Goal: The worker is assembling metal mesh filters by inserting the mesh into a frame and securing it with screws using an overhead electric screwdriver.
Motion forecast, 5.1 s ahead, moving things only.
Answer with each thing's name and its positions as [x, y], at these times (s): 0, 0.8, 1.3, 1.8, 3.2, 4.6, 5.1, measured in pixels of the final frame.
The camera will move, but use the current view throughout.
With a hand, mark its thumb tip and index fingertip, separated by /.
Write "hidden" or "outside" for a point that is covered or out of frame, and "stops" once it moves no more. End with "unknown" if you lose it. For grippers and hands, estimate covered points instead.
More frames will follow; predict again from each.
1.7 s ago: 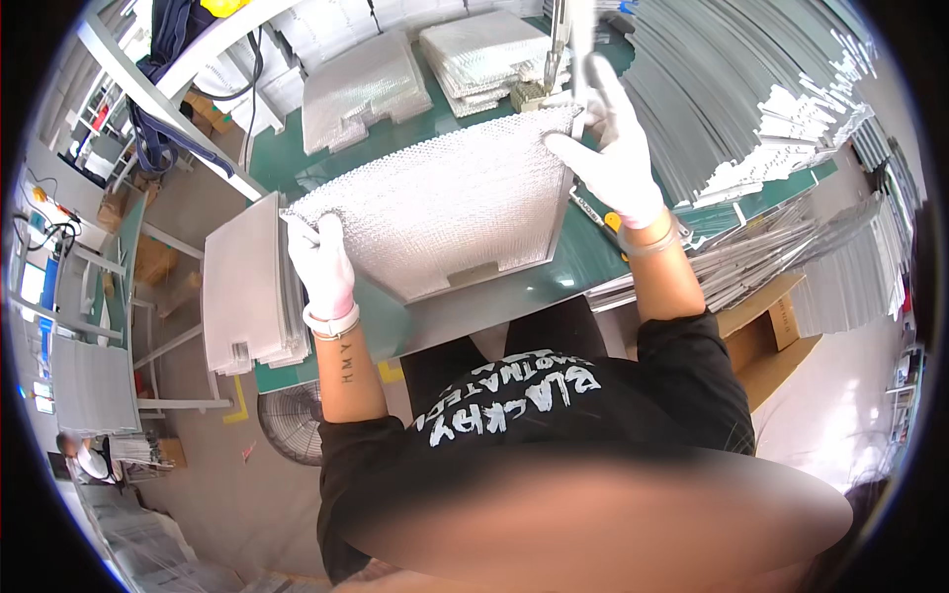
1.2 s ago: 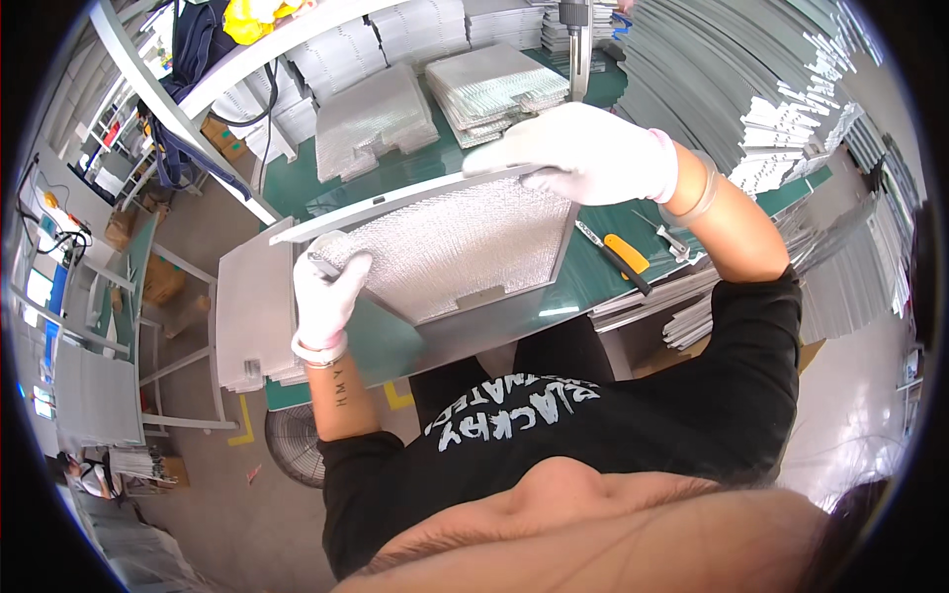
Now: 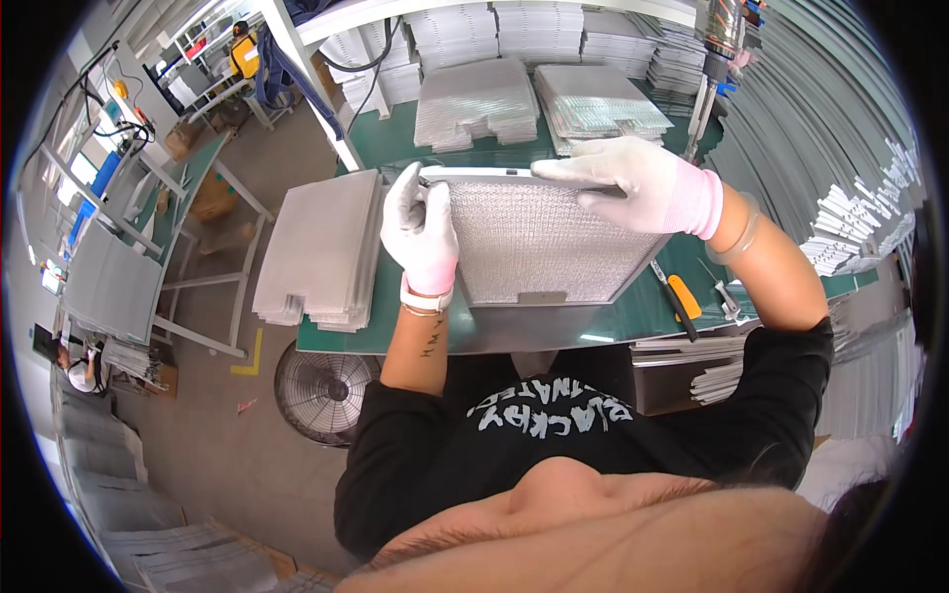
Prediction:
framed metal mesh filter: [541, 237] [536, 242] [547, 248] [502, 217] [518, 204] [511, 190] [512, 187]
mallet with black handle and yellow-green tip: [672, 296] [672, 296] [658, 275] [810, 189] [656, 261] [647, 236] [647, 236]
hanging electric screwdriver with screw feeder: [721, 33] [721, 33] [721, 33] [721, 33] [721, 33] [657, 79] [621, 108]
left hand: [439, 189]/[412, 166] [441, 210]/[419, 187] [595, 220]/[623, 208] [624, 209]/[616, 150] [623, 225]/[633, 187] [634, 211]/[632, 199] [630, 218]/[624, 202]
right hand: [598, 196]/[541, 169] [608, 204]/[565, 174] [668, 305]/[677, 297] [797, 269]/[810, 210] [656, 311]/[670, 278] outside [640, 30]/[617, 12]

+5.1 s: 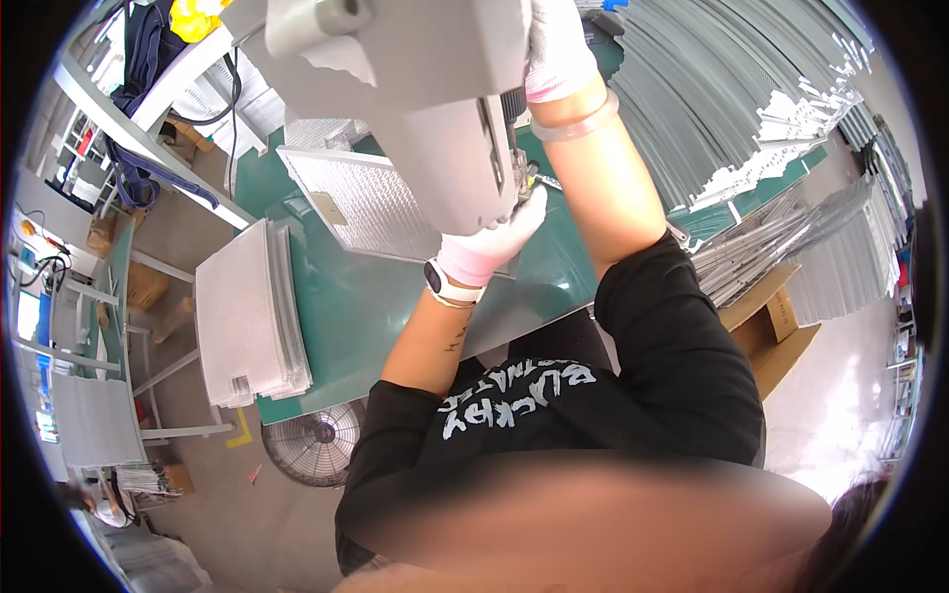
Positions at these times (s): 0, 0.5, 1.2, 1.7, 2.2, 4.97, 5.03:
framed metal mesh filter: [389, 205] [394, 209] [413, 284] [459, 337] [512, 369] [447, 267] [458, 267]
hanging electric screwdriver with screw feeder: [482, 74] [460, 83] [554, 38] [531, 98] [517, 204] [668, 68] [663, 59]
left hand: [535, 191]/[522, 177] [537, 193]/[521, 171] [458, 359]/[447, 362] [406, 306]/[375, 280] [497, 355]/[476, 357] [390, 183]/[372, 183] [421, 186]/[398, 182]
right hand: outside outside outside outside [507, 134]/[494, 146] [621, 67]/outside [608, 116]/[586, 43]

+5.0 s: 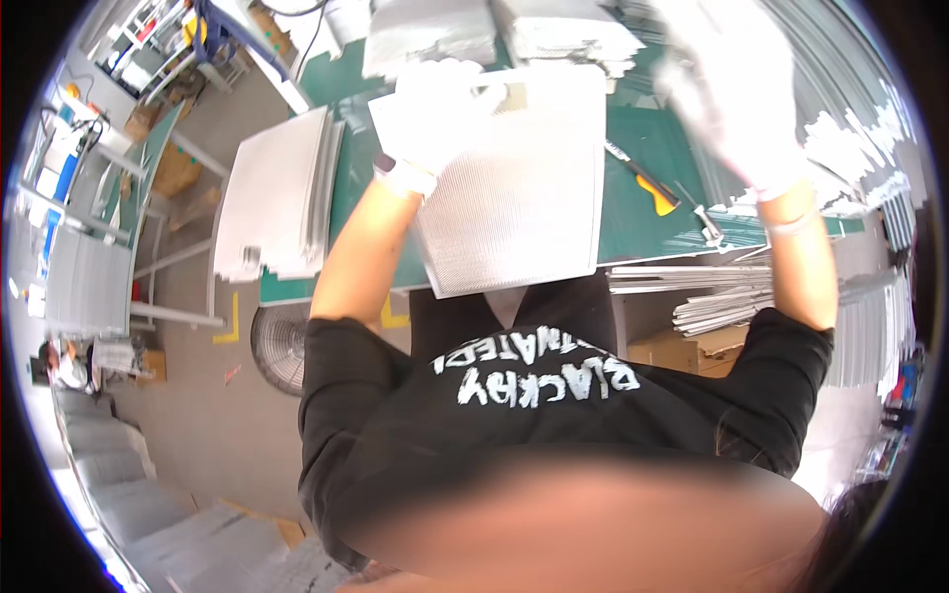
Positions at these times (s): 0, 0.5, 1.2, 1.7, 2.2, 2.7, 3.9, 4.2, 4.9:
framed metal mesh filter: [512, 181] [803, 82] hidden hidden hidden hidden hidden hidden hidden
hanging electric screwdriver with screw feeder: [735, 36] outside outside stops
notched metal mesh sheet: hidden hidden [274, 195] [274, 195] [277, 188] [373, 148] [473, 174] [473, 174] hidden
notched metal mesh sheet: hidden hidden [432, 29] [432, 29] [432, 29] [428, 23] [435, 15] [435, 28] [463, 173]
left hand: [500, 97]/[479, 89] [315, 205]/[270, 186] [304, 241]/[266, 235] [289, 242]/[255, 236] [267, 240]/[245, 235] [409, 278]/[370, 242] [377, 29]/[347, 32] [362, 73]/[332, 57] [439, 251]/[409, 216]

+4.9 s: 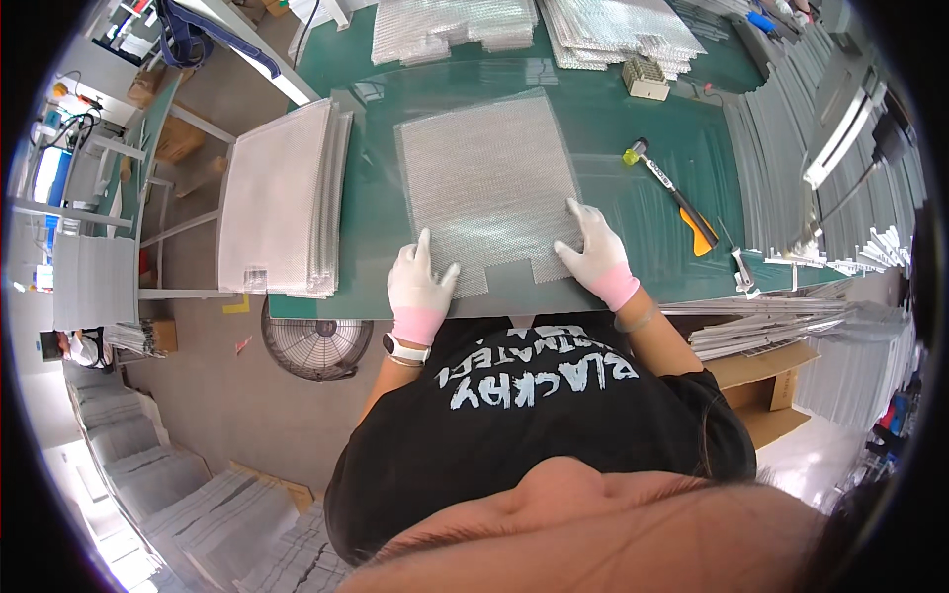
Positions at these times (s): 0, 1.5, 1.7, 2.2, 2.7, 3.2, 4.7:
notched metal mesh sheet: [486, 193] [508, 172] [508, 172] hidden hidden hidden hidden
notched metal mesh sheet: [620, 22] outside outside [486, 135] [499, 165] [499, 173] [508, 210]
left hand: [456, 268]/[424, 230] [469, 237]/[443, 195] [489, 242]/[472, 197] [425, 222]/[410, 190] [464, 235]/[430, 197] [460, 230]/[439, 191] [464, 303]/[478, 323]
right hand: [561, 244]/[573, 198] [661, 6]/[691, 7] [669, 33]/[696, 17] [594, 220]/[621, 157] [583, 224]/[608, 172] [581, 216]/[585, 199] [513, 356]/[518, 294]

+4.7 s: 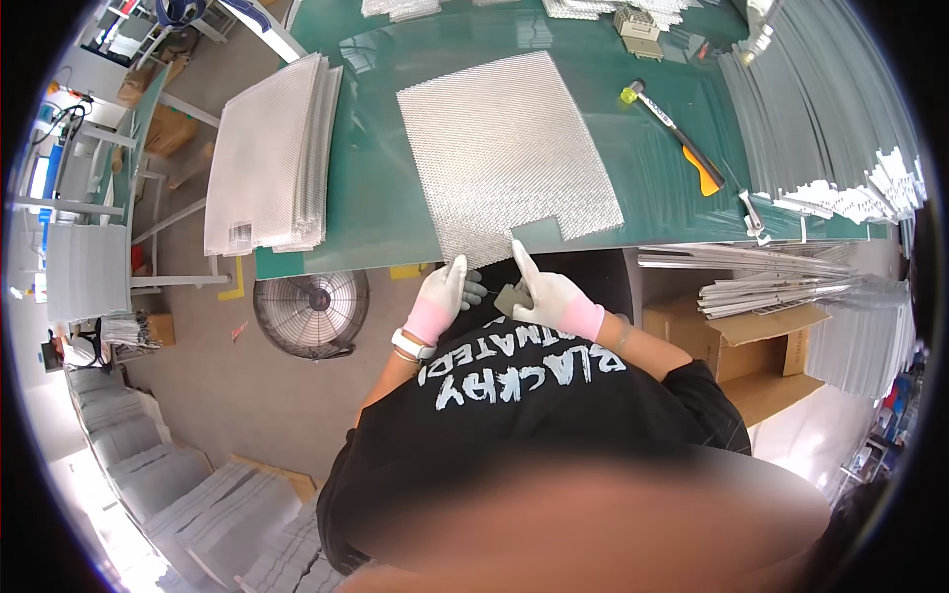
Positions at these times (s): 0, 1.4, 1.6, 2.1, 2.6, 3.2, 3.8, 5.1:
notched metal mesh sheet: [504, 156] [512, 181] [512, 182] [510, 176] [513, 177] [515, 174] [517, 172] [525, 132]
gray-beige plastic latch: [512, 299] [513, 320] [538, 314] [541, 288] [544, 284] [533, 276] [537, 271] hidden
left hand: [462, 255]/[478, 280] [440, 273]/[446, 263] [462, 304]/[472, 294] [498, 275]/[507, 276] [506, 278]/[507, 278] [521, 280]/[529, 281] [508, 352]/[521, 331] [567, 226]/[591, 204]
right hand: [517, 310]/[519, 242] [516, 331]/[515, 283] [539, 322]/[536, 300] [551, 285]/[538, 273] [549, 281]/[545, 276] [562, 268]/[554, 280] [535, 281]/[520, 290] [644, 268]/[638, 259]

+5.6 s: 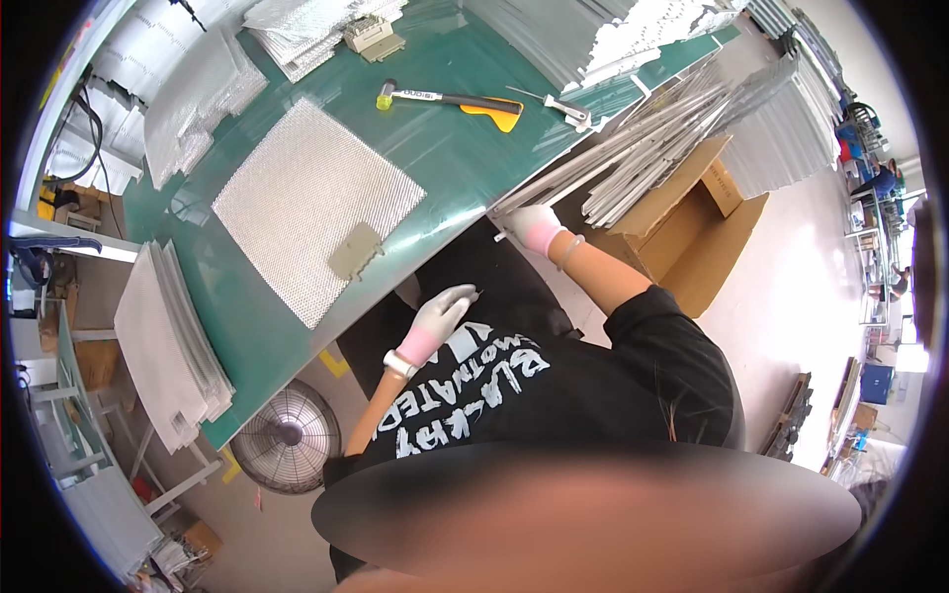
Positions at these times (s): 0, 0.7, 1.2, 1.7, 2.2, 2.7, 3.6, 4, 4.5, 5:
notched metal mesh sheet: [316, 205] [316, 205] [316, 205] [318, 230] [276, 191] [268, 209] [284, 173] [214, 200] [122, 62] [209, 133]
gray-beige plastic latch: [354, 251] [354, 251] [354, 251] [335, 314] [302, 253] [306, 260] [338, 236] [308, 313] [199, 173] [287, 229]
bendable aluminum frame strip: [608, 156] [432, 311] [523, 311] [497, 309] [481, 308] [496, 284] [505, 281] [487, 304] [380, 203] [387, 190]
left hand: [465, 301]/[471, 290] [238, 386]/[253, 350] [312, 404]/[359, 385] [397, 300]/[414, 281] [341, 196]/[356, 184] [346, 197]/[354, 186] [267, 321]/[240, 299] [231, 409]/[214, 388] [133, 281]/[118, 271] [234, 291]/[211, 269]
right hand: [512, 228]/[509, 224] [559, 196]/[524, 195] [484, 78]/[459, 103] [417, 235]/[411, 239] [428, 249]/[410, 221] [404, 221]/[383, 202] [415, 173]/[397, 164] [407, 197]/[403, 186] [297, 71]/[326, 63] [351, 153]/[330, 131]

